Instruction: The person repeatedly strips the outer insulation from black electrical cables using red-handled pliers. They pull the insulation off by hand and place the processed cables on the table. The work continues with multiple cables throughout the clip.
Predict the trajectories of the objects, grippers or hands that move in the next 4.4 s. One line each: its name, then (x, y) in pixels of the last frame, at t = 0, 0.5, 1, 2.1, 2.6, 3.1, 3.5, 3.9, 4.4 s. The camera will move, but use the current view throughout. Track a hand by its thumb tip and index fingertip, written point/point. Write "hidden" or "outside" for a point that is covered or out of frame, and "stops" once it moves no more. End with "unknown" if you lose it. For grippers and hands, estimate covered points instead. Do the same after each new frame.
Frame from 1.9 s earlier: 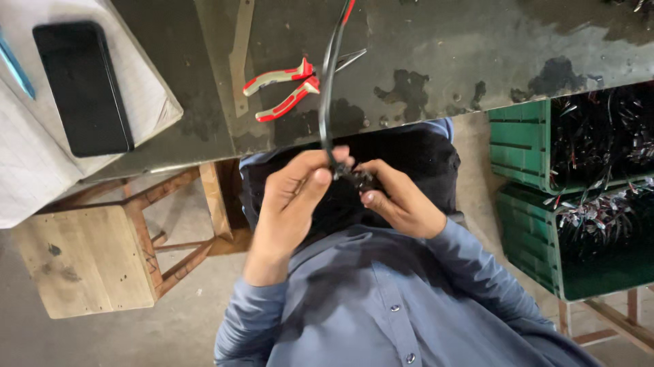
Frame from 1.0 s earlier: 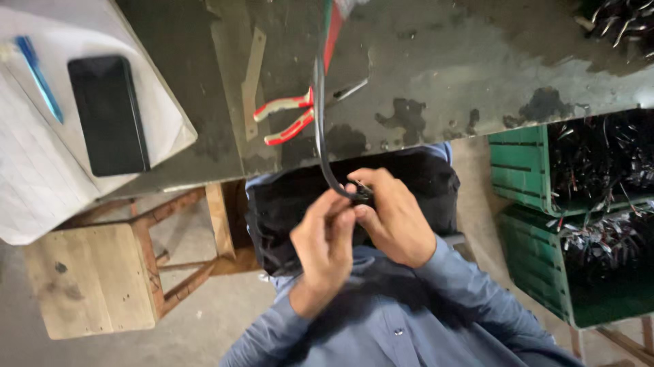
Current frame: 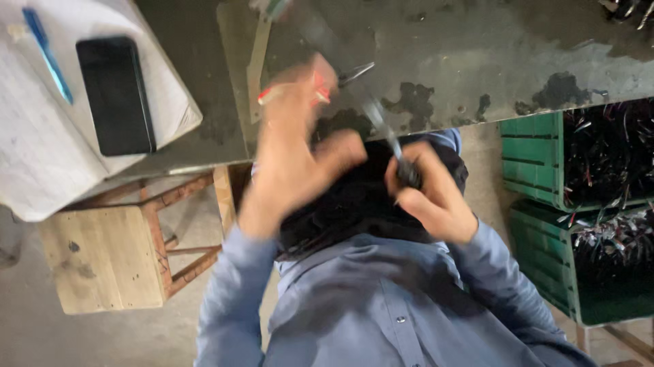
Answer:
red-handled needle-nose pliers: (315, 90) (360, 191) (345, 192) (362, 191) (336, 113) (332, 60) stops
black cable with ignition switch: (368, 105) (338, 123) (326, 116) (309, 169) hidden hidden hidden hidden hidden
black cable with ignition switch: hidden hidden hidden hidden hidden hidden (396, 188) (400, 186) (297, 149)
left hand: (349, 155)/(334, 104) (364, 208)/(359, 188) (346, 205)/(338, 194) (368, 187)/(362, 169) (342, 127)/(321, 89) (365, 5)/(357, 11) (358, 200)/(359, 200) (378, 211)/(377, 202) (309, 188)/(328, 197)
right hand: (398, 193)/(392, 173) (390, 196)/(381, 162) (372, 182)/(371, 161) (393, 222)/(397, 200) (627, 52)/outside (391, 163)/(386, 136) (461, 139)/(426, 144) (425, 163)/(396, 168) (344, 220)/(344, 206)

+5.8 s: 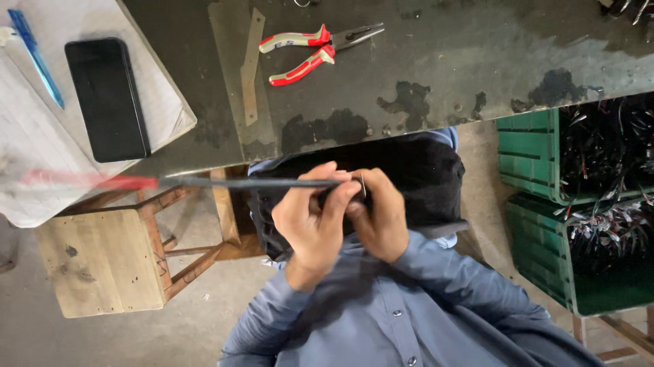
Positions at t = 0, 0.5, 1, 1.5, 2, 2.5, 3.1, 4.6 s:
red-handled needle-nose pliers: (321, 48) (321, 48) (321, 48) (321, 48) (334, 195) (349, 196) (346, 200) (321, 49)
black cable with ignition switch: (235, 183) (278, 182) (273, 140) (315, 145) (391, 92) (330, 115) (313, 118) hidden
left hand: (346, 183)/(327, 165) (354, 194)/(342, 167) (351, 189)/(355, 178) (379, 207)/(379, 191) (351, 217)/(342, 202) (359, 212)/(354, 190) (363, 209)/(354, 194) (433, 5)/outside
right hand: (347, 199)/(351, 177) (350, 197)/(349, 179) (358, 193)/(365, 177) (384, 210)/(376, 206) (394, 181)/(399, 156) (375, 185)/(371, 154) (373, 180)/(376, 153) (393, 157)/(395, 129)

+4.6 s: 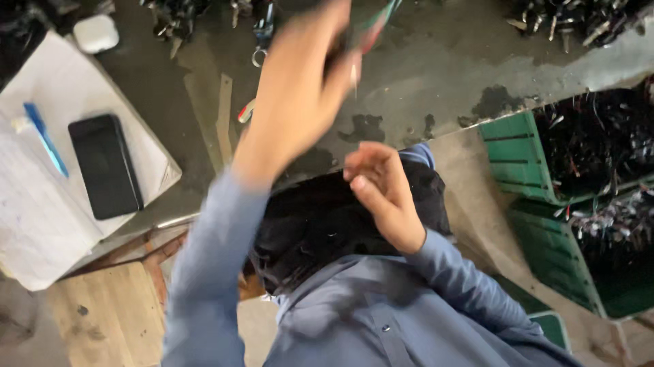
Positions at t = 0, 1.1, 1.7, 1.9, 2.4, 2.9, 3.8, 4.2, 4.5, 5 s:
red-handled needle-nose pliers: (248, 111) (248, 111) (248, 111) (248, 111) (248, 111) (248, 111) (248, 111) (304, 203) (336, 204) (323, 212)
black cable with ignition switch: (347, 51) (288, 171) (263, 169) (246, 178) (276, 156) (325, 200) (333, 131) (339, 121) (300, 162) (305, 146)
left hand: (360, 56)/(346, 2) (296, 196)/(315, 212) (269, 193)/(292, 206) (247, 189)/(284, 212) (328, 199)/(318, 182) (324, 202)/(303, 172) (336, 168)/(302, 121) (322, 211)/(313, 205) (354, 215)/(346, 202) (340, 221)/(330, 211)
right hand: (360, 179)/(359, 154) (339, 243)/(327, 214) (332, 230)/(329, 214) (332, 227)/(332, 205) (341, 216)/(339, 193) (335, 211)/(335, 192) (373, 201)/(366, 198) (363, 188)/(364, 169) (355, 219)/(343, 194) (351, 203)/(345, 184)

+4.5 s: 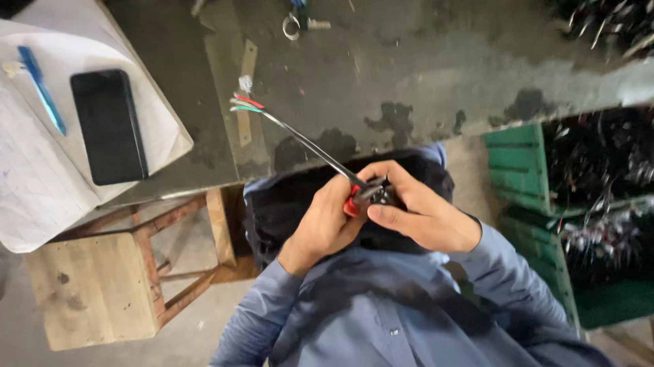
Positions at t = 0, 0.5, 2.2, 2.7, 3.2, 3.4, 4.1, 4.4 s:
red-handled needle-nose pliers: (355, 200) (338, 204) (292, 108) (294, 56) stops
black cable with ignition switch: (315, 148) (318, 130) hidden hidden hidden hidden hidden hidden
bunch of black switch cables: hidden hidden outside outside outside (303, 18) outside outside
left hand: (365, 209)/(359, 194) (348, 213)/(337, 201) (321, 120)/(282, 93) (328, 115)/(295, 91) (324, 131)/(294, 99) (311, 150)/(298, 114) outside outside
right hand: (370, 215)/(358, 186) (364, 196)/(359, 175) (480, 14)/outside unknown

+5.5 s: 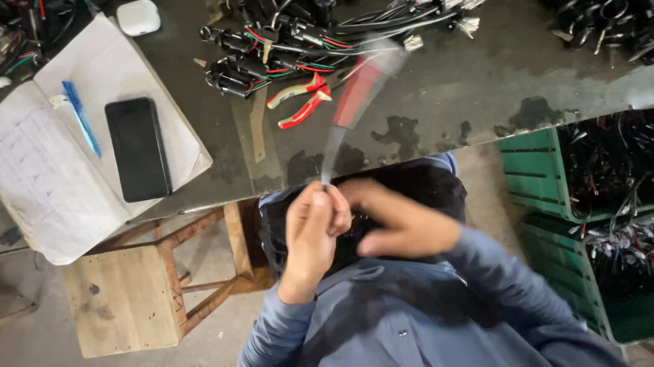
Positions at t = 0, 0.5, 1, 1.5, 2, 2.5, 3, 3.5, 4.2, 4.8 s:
red-handled needle-nose pliers: (314, 90) (314, 90) (314, 90) (314, 90) (314, 90) (318, 177) (360, 209) (353, 226) (359, 220) (343, 182)
black cable with ignition switch: (328, 168) (301, 145) (304, 158) (289, 161) (310, 183) (354, 123) (320, 161) (326, 155) (305, 213) (603, 76)
left hand: (325, 199)/(344, 214) (334, 188)/(321, 164) (346, 204)/(335, 193) (364, 216)/(366, 199) (370, 222)/(373, 217) (330, 193)/(324, 179) (369, 220)/(361, 209) (360, 230)/(350, 224) (367, 220)/(361, 203) (353, 197)/(337, 181)
right hand: (370, 222)/(358, 197) (358, 212)/(351, 191) (353, 215)/(355, 187) (360, 218)/(363, 198) (374, 228)/(375, 226) (381, 196)/(381, 176) (380, 214)/(371, 182) (374, 210)/(369, 189) (388, 258)/(392, 237) (521, 115)/(535, 90)

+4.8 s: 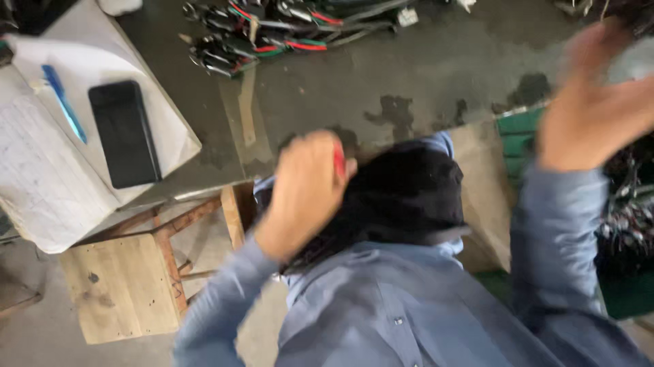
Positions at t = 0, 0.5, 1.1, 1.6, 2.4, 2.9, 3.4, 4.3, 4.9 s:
red-handled needle-nose pliers: (338, 160) (333, 64) stops
black cable with ignition switch: hidden hidden (379, 187) (318, 150) (393, 181) (260, 163) (290, 160) (301, 164) (335, 144)
left hand: (349, 176)/(332, 158) outside (374, 199)/(367, 193) (313, 175)/(333, 188) (383, 203)/(380, 208) (269, 172)/(299, 187) (343, 199)/(331, 183) (361, 197)/(362, 180) (375, 168)/(362, 127)
right hand: (527, 82)/(543, 54) (384, 185)/(387, 173) (421, 130)/(401, 149) (340, 214)/(344, 195) (411, 195)/(391, 144) (345, 216)/(349, 197) (349, 209)/(351, 184) (361, 200)/(365, 179) (393, 201)/(385, 186)

